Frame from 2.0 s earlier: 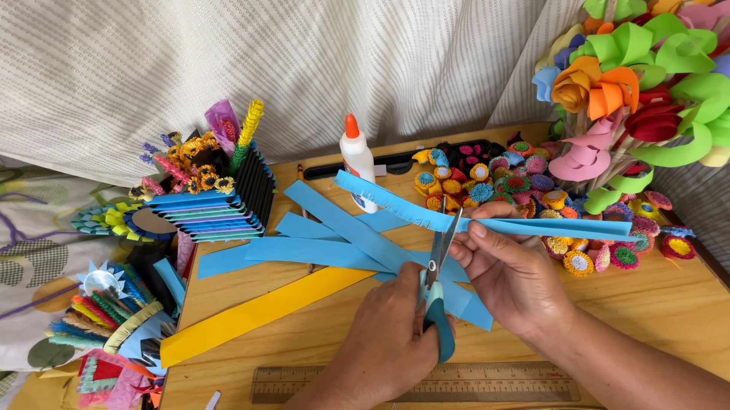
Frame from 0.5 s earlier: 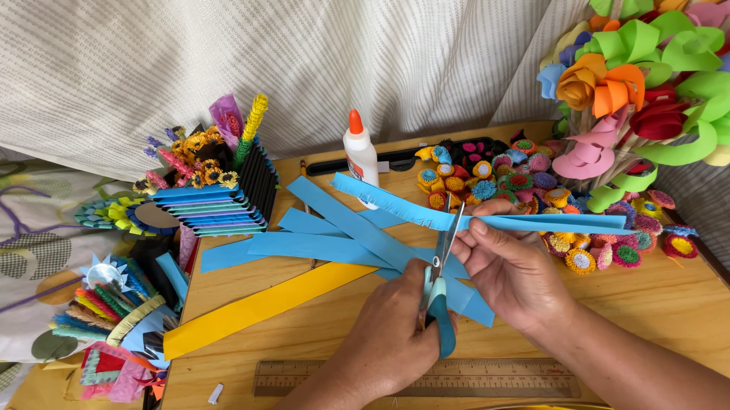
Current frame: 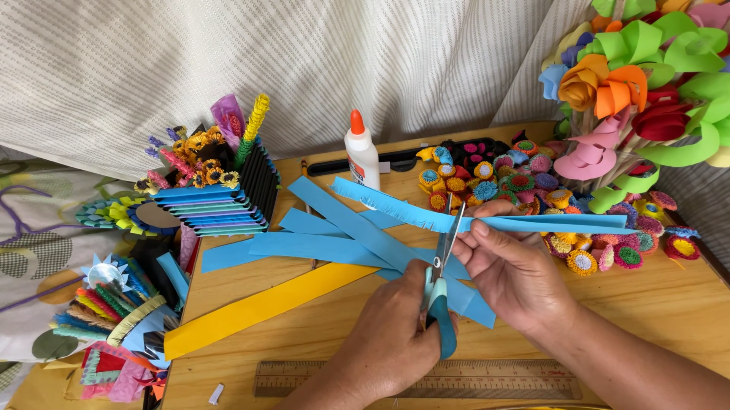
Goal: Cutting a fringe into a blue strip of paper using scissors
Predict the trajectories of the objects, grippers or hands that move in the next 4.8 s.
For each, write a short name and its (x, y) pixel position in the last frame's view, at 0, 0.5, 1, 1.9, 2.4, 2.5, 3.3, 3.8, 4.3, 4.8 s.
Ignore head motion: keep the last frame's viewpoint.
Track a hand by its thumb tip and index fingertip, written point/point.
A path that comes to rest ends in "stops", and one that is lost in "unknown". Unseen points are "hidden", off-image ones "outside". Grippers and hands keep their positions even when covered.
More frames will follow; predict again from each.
left hand: (451, 317)/(433, 300) (450, 316)/(435, 300) (442, 316)/(434, 300) (445, 312)/(434, 302) (443, 312)/(434, 303) (441, 314)/(434, 302) (431, 314)/(429, 301) (429, 320)/(430, 298) (435, 327)/(435, 301) (442, 322)/(433, 301)
right hand: (476, 228)/(485, 216) (477, 227)/(485, 216) (477, 228)/(484, 216) (478, 227)/(485, 214) (477, 227)/(484, 214) (478, 226)/(488, 213) (480, 224)/(477, 205) (472, 228)/(470, 221) stops

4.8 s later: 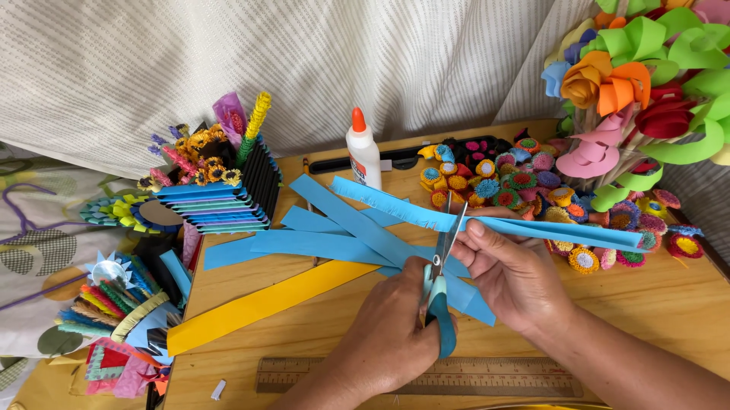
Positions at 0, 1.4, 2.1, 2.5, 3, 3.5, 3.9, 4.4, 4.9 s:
left hand: (443, 320)/(434, 299) (446, 314)/(435, 295) (438, 317)/(432, 297) (436, 316)/(434, 297) (439, 313)/(432, 301) (436, 313)/(433, 300) (434, 308)/(430, 295) (428, 316)/(431, 299) (441, 318)/(431, 302)

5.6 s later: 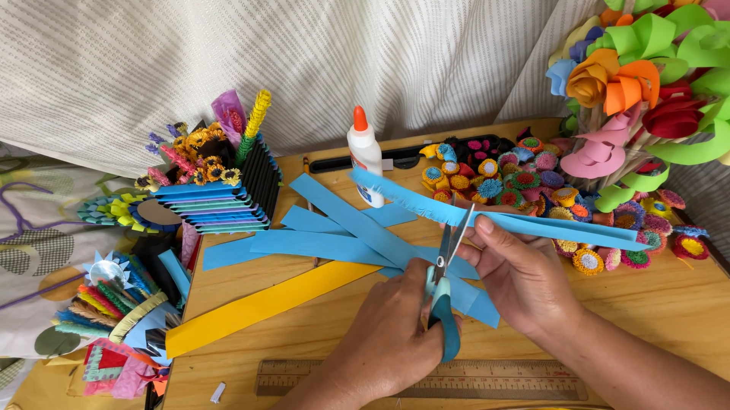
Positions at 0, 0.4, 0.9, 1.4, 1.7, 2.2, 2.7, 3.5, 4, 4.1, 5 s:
left hand: (439, 318)/(435, 302) (451, 322)/(440, 297) (445, 314)/(436, 297) (442, 310)/(432, 297) (450, 311)/(435, 297) (454, 313)/(434, 297) (456, 320)/(439, 299) (453, 315)/(439, 297) (452, 313)/(437, 298) stops

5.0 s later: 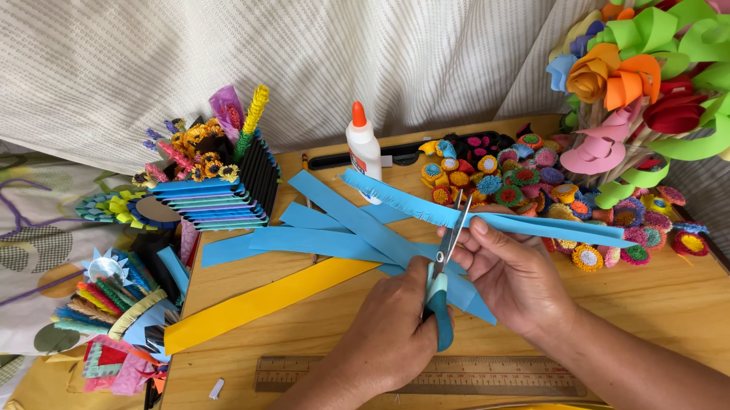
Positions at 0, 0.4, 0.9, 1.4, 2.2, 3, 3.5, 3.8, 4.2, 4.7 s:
left hand: (445, 310)/(435, 297) (447, 309)/(438, 294) (436, 315)/(430, 300) (435, 319)/(434, 302) (432, 322)/(436, 297) (437, 322)/(440, 290) (436, 317)/(435, 293) (431, 324)/(437, 291) (437, 321)/(436, 293) (441, 322)/(438, 302)

